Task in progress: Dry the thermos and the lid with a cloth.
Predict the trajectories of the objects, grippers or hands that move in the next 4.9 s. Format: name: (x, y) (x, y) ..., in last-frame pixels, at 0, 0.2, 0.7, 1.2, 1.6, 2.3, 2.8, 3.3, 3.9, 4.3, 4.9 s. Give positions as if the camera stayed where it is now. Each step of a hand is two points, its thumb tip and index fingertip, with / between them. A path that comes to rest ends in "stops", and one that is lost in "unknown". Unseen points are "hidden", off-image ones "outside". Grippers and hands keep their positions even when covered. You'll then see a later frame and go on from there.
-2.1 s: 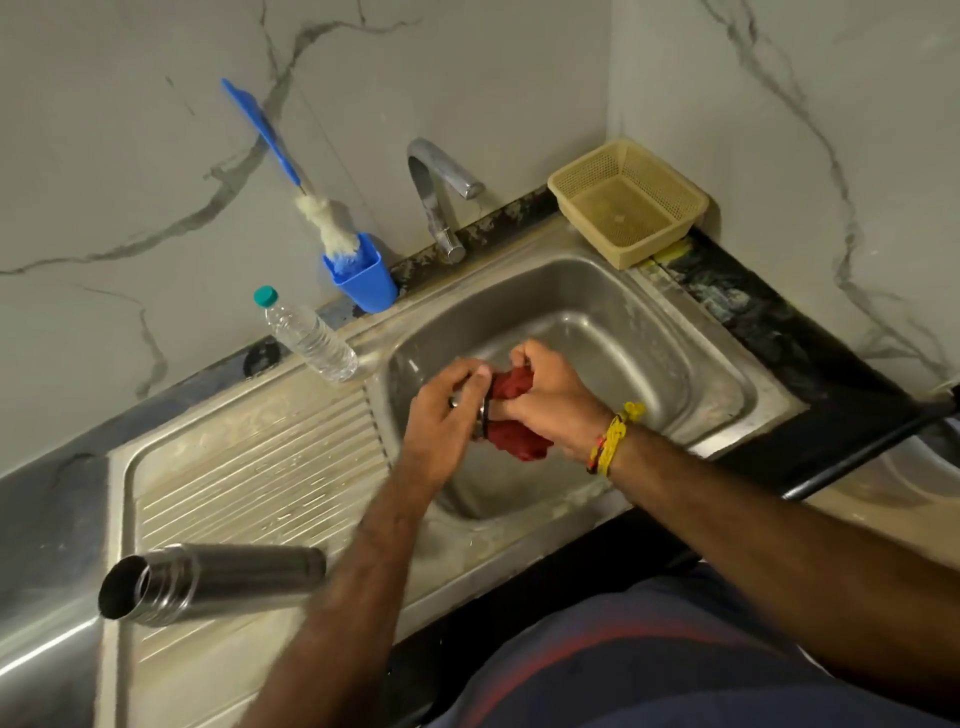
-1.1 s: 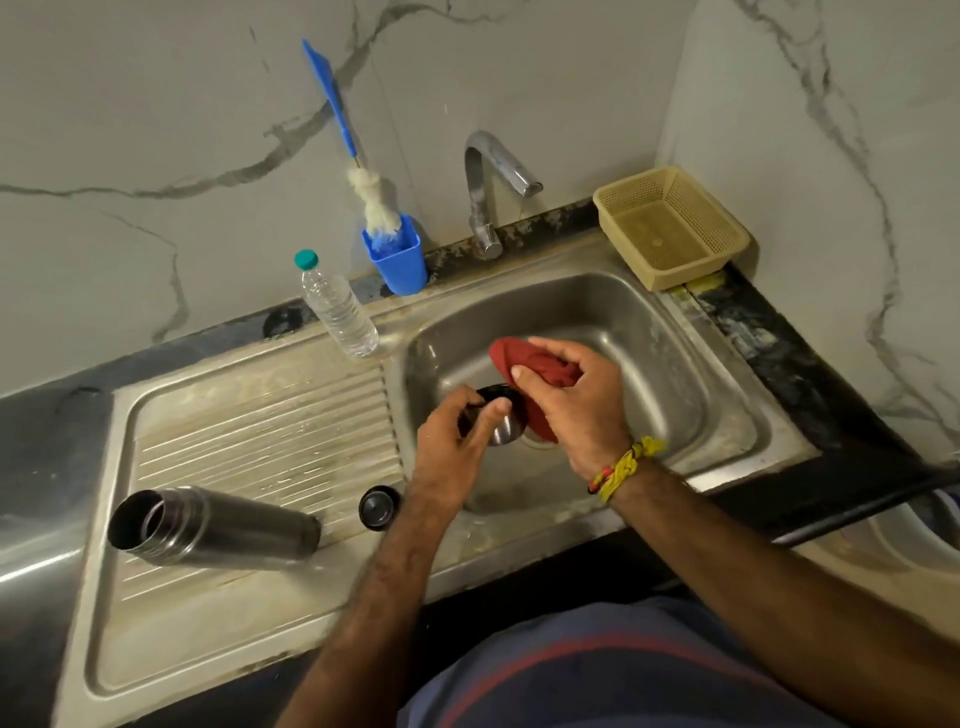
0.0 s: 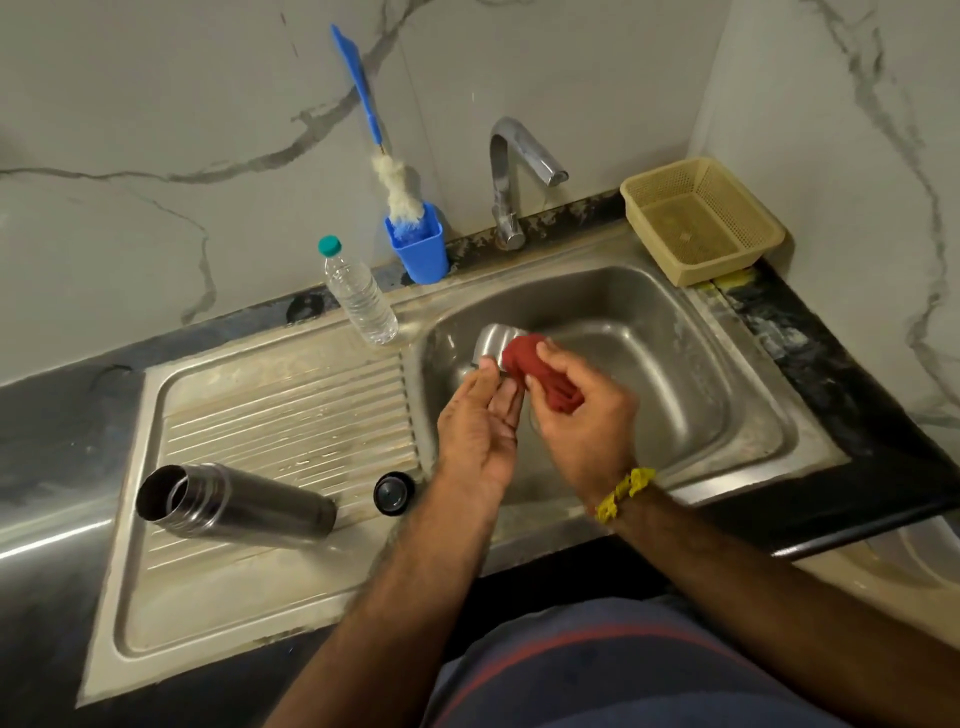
red cloth: (540, 371) (536, 377) (538, 419) (500, 364) (548, 385) (513, 361) (540, 396) (496, 402) (524, 438) (544, 416) (539, 405)
steel thermos cup lid: (499, 347) (489, 340) (498, 368) (486, 406) (496, 352) (473, 366) (473, 388) (470, 405) (492, 419) (501, 420) (449, 385)
left hand: (500, 364)/(504, 361) (487, 358)/(496, 355) (468, 359)/(481, 365) (476, 394)/(493, 396) (467, 361)/(479, 359) (461, 369)/(476, 372) (521, 397)/(474, 374) (508, 423)/(444, 326) (522, 438)/(483, 324) (525, 446)/(469, 331) (488, 395)/(462, 380)
right hand: (539, 375)/(547, 340) (530, 367)/(542, 339) (536, 367)/(531, 354) (502, 394)/(486, 364) (538, 371)/(545, 343) (508, 373)/(507, 340) (525, 376)/(534, 349) (493, 412)/(482, 394) (500, 411)/(516, 389) (518, 432)/(531, 393) (524, 389)/(546, 366)

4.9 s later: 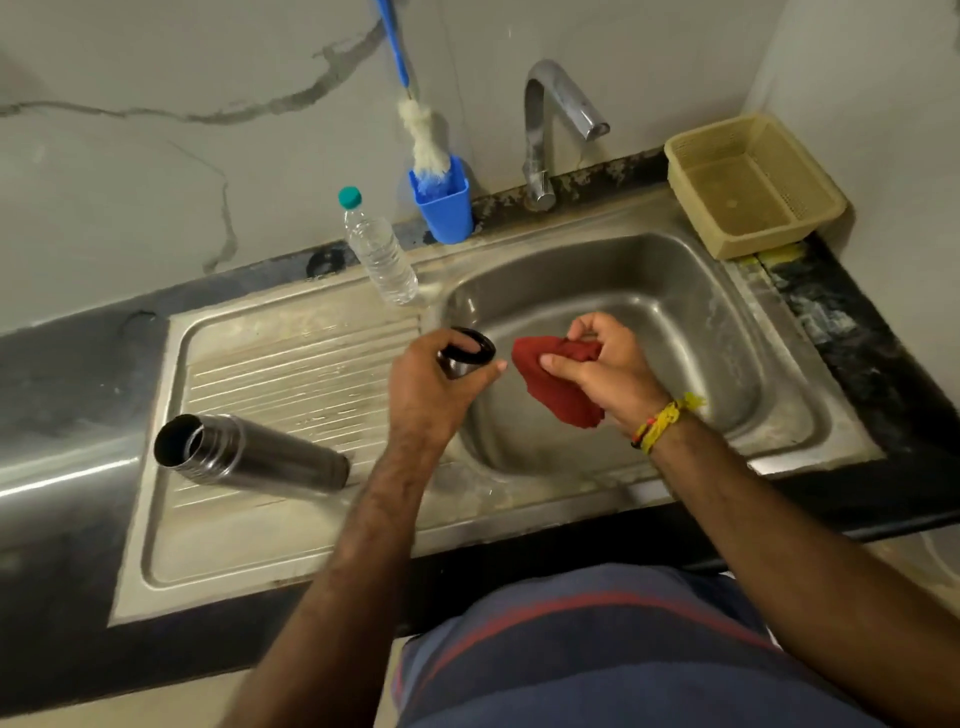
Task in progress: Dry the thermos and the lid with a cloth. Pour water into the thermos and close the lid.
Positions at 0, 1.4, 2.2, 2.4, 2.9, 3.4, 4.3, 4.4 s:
red cloth: (558, 380) (497, 403) (563, 386) (629, 364) (756, 110) (735, 180) (732, 189) (732, 189)
steel thermos cup lid: (466, 353) (385, 399) stops
left hand: (506, 366)/(480, 349) (389, 402)/(389, 402) (468, 354)/(454, 324) (530, 302)/(521, 257) (529, 275)/(518, 229) (519, 278)/(520, 224) (470, 426)/(449, 387) (445, 449)/(424, 414)
right hand: (544, 362)/(569, 340) (520, 358)/(499, 359) (569, 370)/(563, 357) (645, 335)/(629, 340) (737, 147)/(749, 109) (709, 205)/(713, 204) (599, 342)/(585, 328) (577, 360)/(562, 345)

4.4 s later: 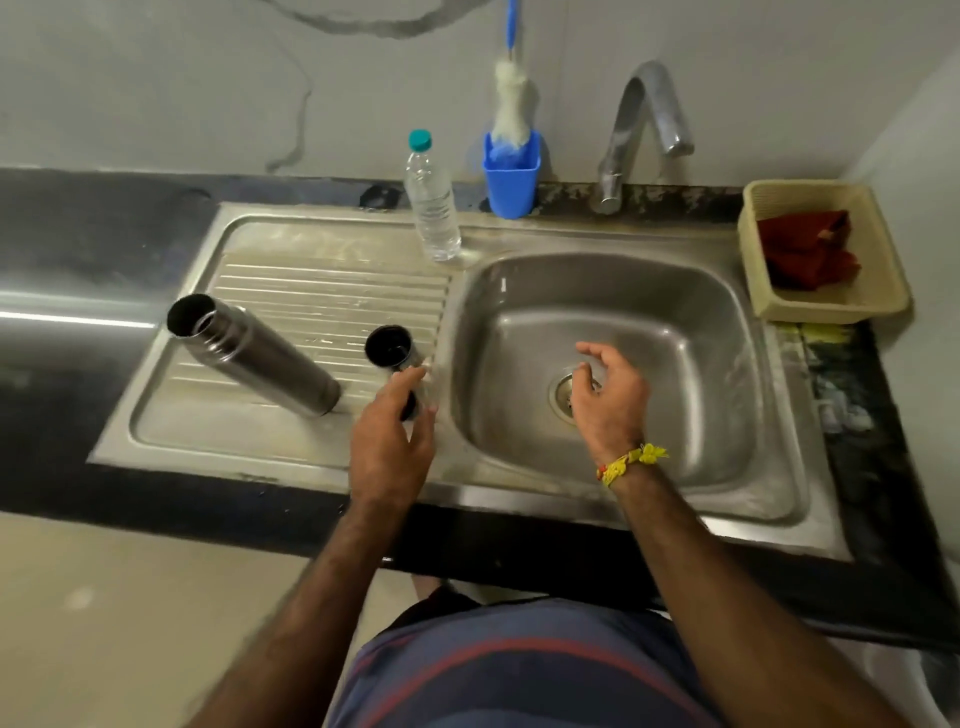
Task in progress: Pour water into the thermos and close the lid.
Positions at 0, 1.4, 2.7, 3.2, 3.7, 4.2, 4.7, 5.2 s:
steel thermos body: (257, 357) (266, 315) (234, 323) stops
clear plastic water bottle: (432, 201) (432, 201) (505, 316) (476, 381) (432, 420) (327, 416) (317, 421) (267, 399)
teal bottle cap: (420, 140) (420, 140) (467, 235) (453, 320) (397, 364) (441, 427) (417, 457) (421, 454)
left hand: (433, 406)/(424, 367) (310, 330)/(249, 301) (501, 333)/(462, 260) (471, 411)/(454, 332) (421, 456)/(399, 391) (322, 436)/(277, 380) (304, 437)/(257, 388) (225, 416)/(168, 368)
right hand: (586, 366)/(577, 347) (454, 236)/(464, 211) (414, 229)/(440, 229) (399, 332)/(414, 319) (352, 387)/(358, 372) (413, 452)/(430, 429) (392, 450)/(409, 438) (216, 354)/(270, 270)

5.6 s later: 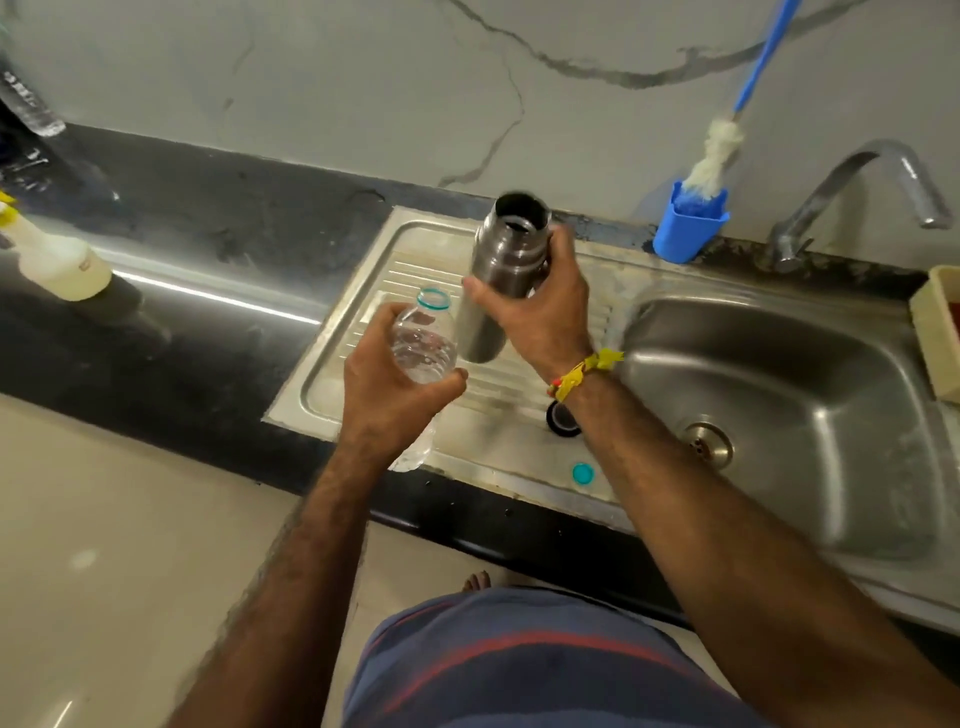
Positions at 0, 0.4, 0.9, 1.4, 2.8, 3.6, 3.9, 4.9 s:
steel thermos body: (502, 275) (799, 332) (839, 405) (811, 398) (813, 414) (814, 418) (813, 418) (795, 421)
clear plastic water bottle: (420, 369) (637, 309) (697, 359) (675, 353) (676, 357) (681, 346) (678, 340) (689, 323)
left hand: (466, 375)/(426, 317) (661, 348)/(656, 275) (724, 401)/(745, 335) (700, 386)/(731, 330) (700, 386)/(741, 341) (702, 379)/(749, 341) (700, 373)/(749, 335) (708, 362)/(758, 331)
right hand: (465, 288)/(517, 242) (734, 334)/(805, 290) (775, 427)/(836, 375) (756, 424)/(801, 373) (757, 439)/(806, 388) (763, 443)/(807, 392) (761, 444)/(804, 391) (749, 446)/(785, 392)

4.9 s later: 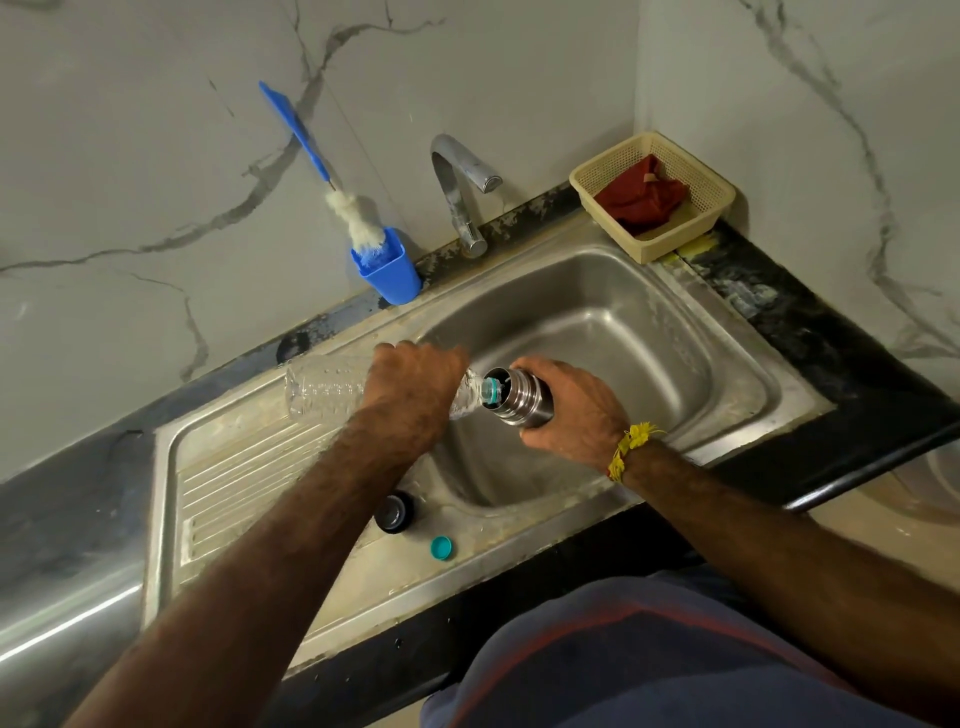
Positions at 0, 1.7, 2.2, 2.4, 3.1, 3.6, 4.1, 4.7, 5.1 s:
steel thermos body: (521, 398) (516, 407) (511, 410) (508, 413) (500, 381) (483, 398) (453, 399) (433, 368) (443, 371)
clear plastic water bottle: (390, 387) hidden hidden hidden (413, 380) (338, 408) (273, 407) (305, 338) (294, 343)
right hand: (519, 433)/(513, 370) (509, 439)/(499, 379) (507, 443)/(497, 382) (505, 446)/(494, 383) (471, 405)/(480, 331) (454, 414)/(470, 350) (426, 419)/(443, 352) (410, 386)/(429, 330) (419, 391)/(438, 332)

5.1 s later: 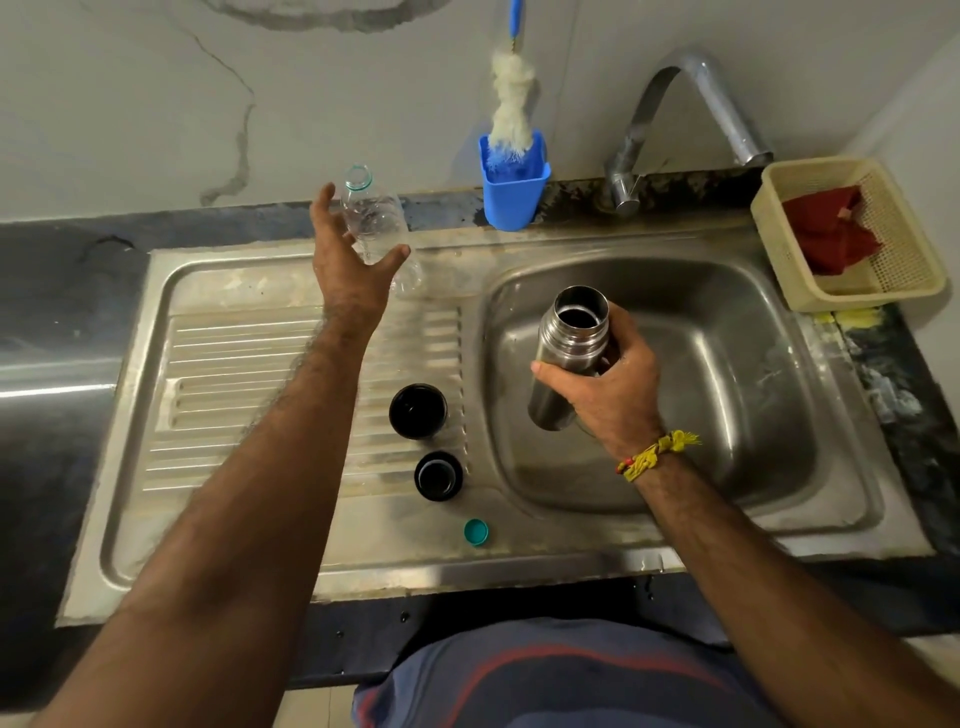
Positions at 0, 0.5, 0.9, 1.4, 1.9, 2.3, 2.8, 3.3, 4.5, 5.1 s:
steel thermos body: (569, 356) (581, 386) (598, 433) (589, 434) (610, 443) (589, 441) (586, 450) (585, 449) (597, 449) (599, 443)
black thermos stopper: (438, 476) (438, 476) (438, 476) (455, 465) (492, 400) (541, 412) (560, 416) (566, 420) (577, 410) (590, 407)
left hand: (410, 253)/(334, 191) (403, 352)/(299, 300) (479, 492)/(414, 460) (491, 492)/(441, 458) (531, 444)/(487, 394) (588, 471)/(550, 383) (581, 474)/(593, 388) (598, 483)/(548, 329) (610, 457)/(520, 339) (643, 451)/(509, 327)
right hand: (532, 367)/(579, 306) (542, 395)/(592, 332) (557, 440)/(607, 376) (546, 449)/(595, 376) (568, 461)/(613, 382) (549, 472)/(591, 392) (547, 475)/(581, 395) (550, 473)/(580, 395) (567, 469)/(591, 394) (571, 467)/(598, 388)

